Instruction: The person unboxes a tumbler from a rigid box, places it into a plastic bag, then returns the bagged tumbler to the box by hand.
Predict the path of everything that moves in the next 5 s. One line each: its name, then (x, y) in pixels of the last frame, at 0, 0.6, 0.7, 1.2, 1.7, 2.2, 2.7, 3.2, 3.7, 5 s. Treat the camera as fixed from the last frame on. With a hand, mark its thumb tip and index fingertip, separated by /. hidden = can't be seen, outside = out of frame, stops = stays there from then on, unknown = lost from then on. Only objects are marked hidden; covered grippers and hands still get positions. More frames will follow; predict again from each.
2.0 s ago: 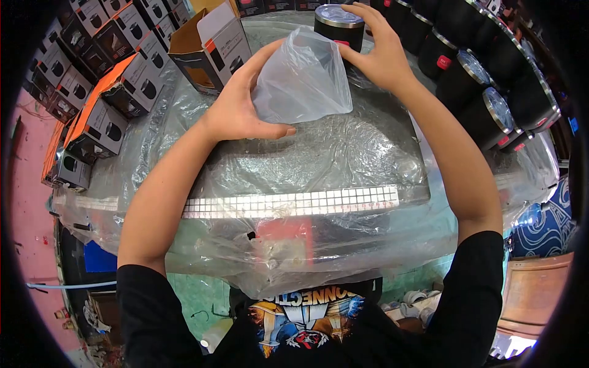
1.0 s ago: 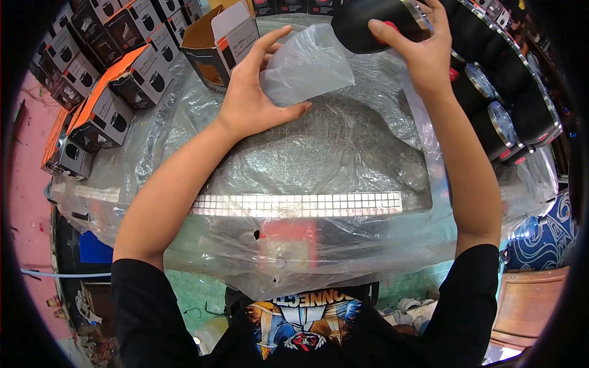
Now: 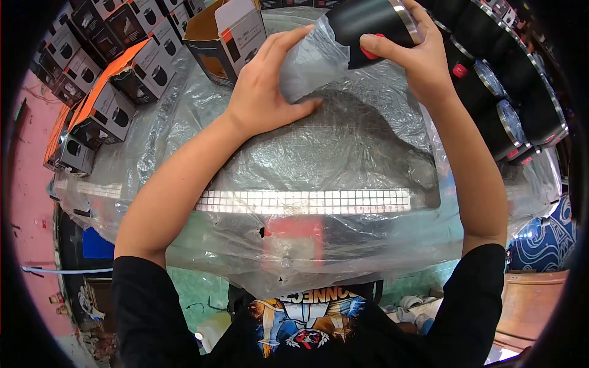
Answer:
black tumbler with red sticker and clear lid: (366, 32) (346, 46) (343, 47) (335, 51) (324, 53) (321, 54) (318, 59) (316, 60) (326, 45) (320, 47)
translucent plastic bag: (311, 61) (302, 63) (300, 64) (299, 64) (297, 65) (293, 67) (291, 70) (291, 67) (291, 36) (291, 33)
left hand: (315, 96)/(312, 28) (323, 90)/(304, 25) (324, 91)/(304, 25) (326, 94)/(304, 26) (323, 96)/(299, 21) (323, 94)/(296, 17) (319, 95)/(300, 22) (318, 91)/(302, 20) (312, 73)/(295, 62) (305, 68)/(298, 64)
right hand: (359, 42)/outside (347, 42)/(363, 12) (345, 41)/(359, 13) (342, 44)/(353, 19) (343, 41)/(350, 22) (335, 52)/(348, 21) (324, 66)/(343, 26) (316, 77)/(349, 34) (331, 59)/(365, 30) (324, 67)/(346, 38)

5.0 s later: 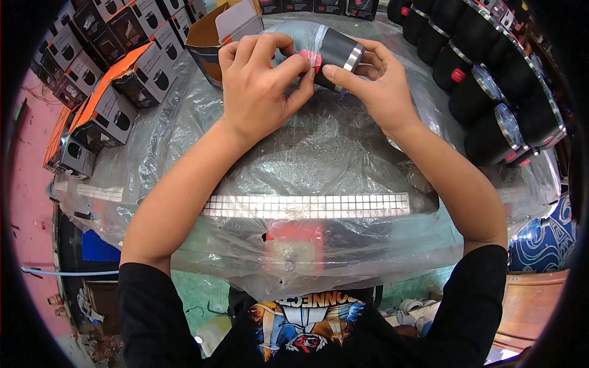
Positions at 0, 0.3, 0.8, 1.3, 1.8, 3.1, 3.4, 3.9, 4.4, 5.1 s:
black tumbler with red sticker and clear lid: (320, 53) (316, 59) (312, 66) (309, 69) (320, 67) (329, 46) stops
translucent plastic bag: (293, 40) (290, 61) (294, 70) (297, 73) (300, 71) (292, 22) (292, 23) (292, 20) (297, 18) (292, 22)
left hand: (306, 74)/(299, 71) (313, 89)/(295, 39) (307, 91)/(306, 31) (316, 95)/(314, 35) (315, 97)/(317, 32) (301, 59)/(294, 52) (304, 63)/(298, 54) (294, 53)/(287, 47) (307, 58)/(296, 42) (297, 56)/(293, 51)
right hand: (325, 74)/(346, 44) (325, 76)/(344, 38) (321, 85)/(338, 37) (319, 87)/(335, 40) (333, 60)/(342, 46) (340, 56)/(337, 46) (341, 55)/(335, 45) (341, 52)/(342, 41) (338, 54)/(343, 44) (334, 59)/(345, 45)

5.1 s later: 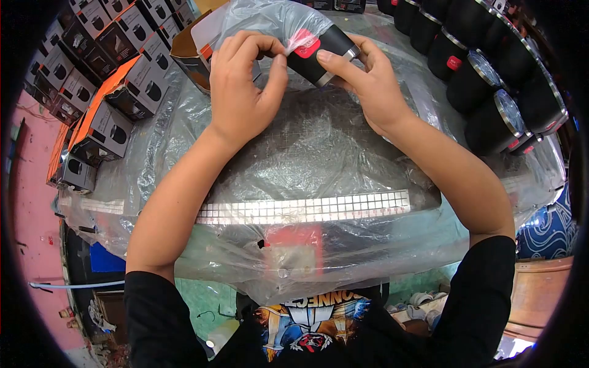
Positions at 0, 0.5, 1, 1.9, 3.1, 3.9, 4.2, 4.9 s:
black tumbler with red sticker and clear lid: (313, 44) (316, 37) (310, 41) (302, 36) (285, 60) (289, 66) (290, 64) (343, 40)
translucent plastic bag: (273, 22) (274, 15) (281, 17) (258, 15) (226, 48) (240, 50) (242, 47) (236, 44)
left hand: (281, 57)/(277, 52) (287, 60)/(267, 49) (271, 50)/(265, 40) (281, 58)/(253, 30) (263, 77)/(248, 14) (294, 95)/(291, 66) (292, 90)/(291, 59) (192, 32)/(219, 18)
right hand: (319, 56)/(332, 41) (347, 36)/(326, 37) (351, 34)/(308, 44) (344, 38)/(313, 40) (313, 78)/(307, 44) (312, 80)/(314, 44) (313, 75)/(314, 44) (384, 17)/(364, 11)

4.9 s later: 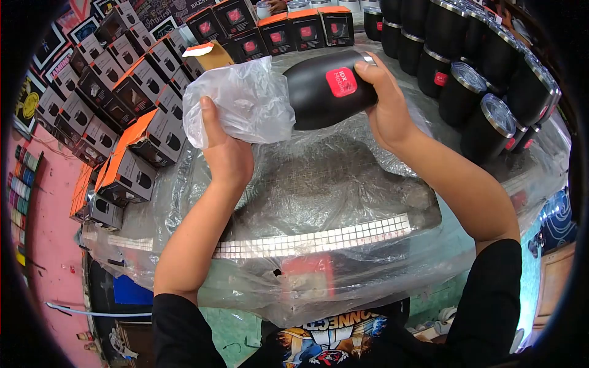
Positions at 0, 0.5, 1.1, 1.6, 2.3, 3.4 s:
black tumbler with red sticker and clear lid: (328, 89) (313, 94) (291, 113) (288, 119) (271, 116) (274, 109)
translucent plastic bag: (239, 103) (250, 107) (256, 119) (258, 123) (244, 115) (258, 105)
left hand: (201, 97)/(222, 79) (234, 108)/(242, 87) (299, 143)/(277, 102) (312, 159)/(307, 131) (304, 150)/(294, 115) (294, 136)/(283, 103)
right hand: (357, 61)/(342, 56) (348, 63)/(330, 70) (322, 87)/(310, 86) (320, 100)/(304, 97) (316, 117)/(296, 99) (310, 141)/(310, 92)

